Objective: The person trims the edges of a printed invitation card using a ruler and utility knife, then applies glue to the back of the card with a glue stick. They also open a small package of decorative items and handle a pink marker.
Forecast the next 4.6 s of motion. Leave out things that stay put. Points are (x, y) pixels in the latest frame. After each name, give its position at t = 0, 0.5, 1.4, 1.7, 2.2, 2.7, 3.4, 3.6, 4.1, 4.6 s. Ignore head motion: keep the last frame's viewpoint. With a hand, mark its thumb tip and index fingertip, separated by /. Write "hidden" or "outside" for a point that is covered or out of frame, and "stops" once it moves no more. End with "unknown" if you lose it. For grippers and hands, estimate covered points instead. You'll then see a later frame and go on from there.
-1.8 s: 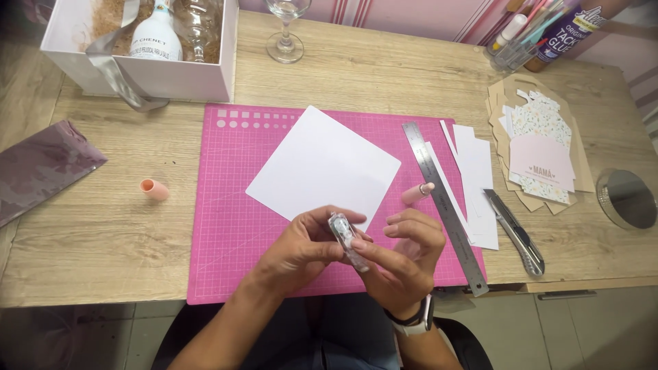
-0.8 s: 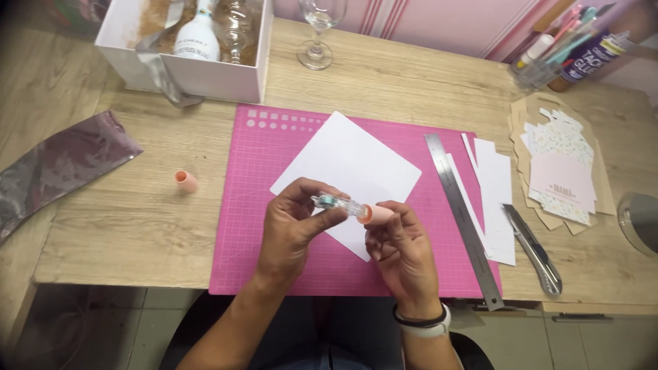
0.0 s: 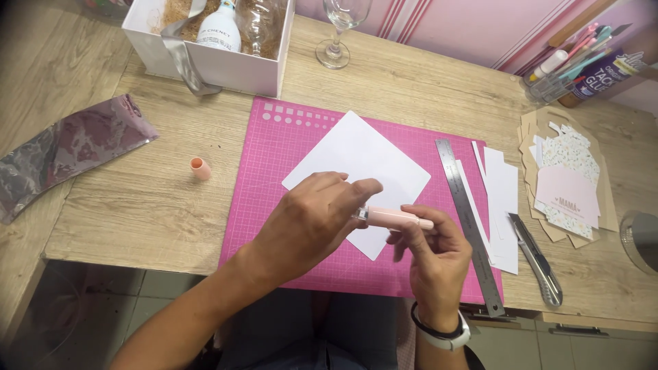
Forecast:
pink glue pen barrel: (397, 219) (399, 218) (392, 214) (395, 215) (384, 222) (383, 219) (386, 226) (389, 249) (409, 213) (441, 192)
short pink glue pen cap: (200, 169) (200, 169) (293, 183) (328, 198) (348, 209) (352, 207) (356, 213) (359, 237) (382, 225) (427, 215)
left hand: (365, 219)/(375, 191) (368, 225)/(376, 176) (294, 192)/(287, 170) (333, 209)/(331, 186) (355, 222)/(353, 203) (364, 217)/(359, 201) (363, 229)/(363, 204) (367, 247)/(369, 224) (383, 237)/(377, 211) (313, 229)/(283, 184)
right hand: (410, 226)/(407, 210) (410, 226)/(407, 209) (408, 221)/(395, 207) (408, 222)/(397, 205) (383, 231)/(390, 213) (386, 226)/(386, 212) (381, 236)/(381, 217) (392, 239)/(373, 246) (416, 217)/(413, 192) (456, 192)/(446, 179)

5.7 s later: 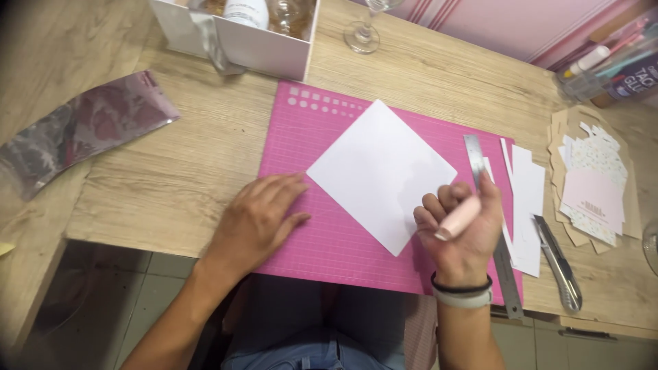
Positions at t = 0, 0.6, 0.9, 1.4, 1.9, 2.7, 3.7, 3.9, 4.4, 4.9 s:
pink glue pen barrel: (467, 211) (416, 178) (412, 180) (376, 181) (372, 204) (482, 186) (453, 206) (383, 157) (439, 163) (472, 197)
short pink glue pen cap: (450, 227) (385, 176) (385, 181) (342, 174) (343, 196) (444, 175) (418, 196) (358, 154) (408, 158) (441, 193)
left hand: (309, 219)/(309, 190) (315, 219)/(315, 186) (315, 219)/(314, 186) (314, 218)/(312, 185) (316, 218)/(312, 184) (321, 219)/(313, 185) (324, 216)/(312, 189) stops
right hand: (492, 171)/(458, 192) (404, 168)/(401, 176) (403, 165)/(397, 182) (336, 175)/(342, 159) (337, 197)/(341, 186) (441, 178)/(442, 168) (405, 201)/(414, 192) (357, 159)/(366, 149) (398, 164)/(407, 157) (432, 196)/(438, 189)

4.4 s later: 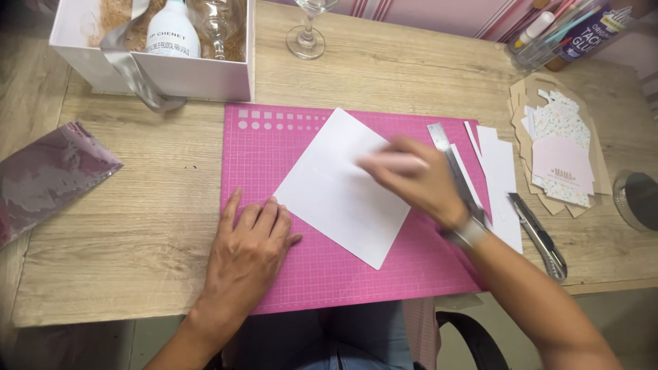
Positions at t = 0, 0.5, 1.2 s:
pink glue pen barrel: (407, 163) (446, 191) (461, 188)
short pink glue pen cap: (375, 162) (416, 191) (432, 185)
right hand: (366, 171)/(374, 161) (406, 197)/(412, 187) (429, 185)/(432, 183)

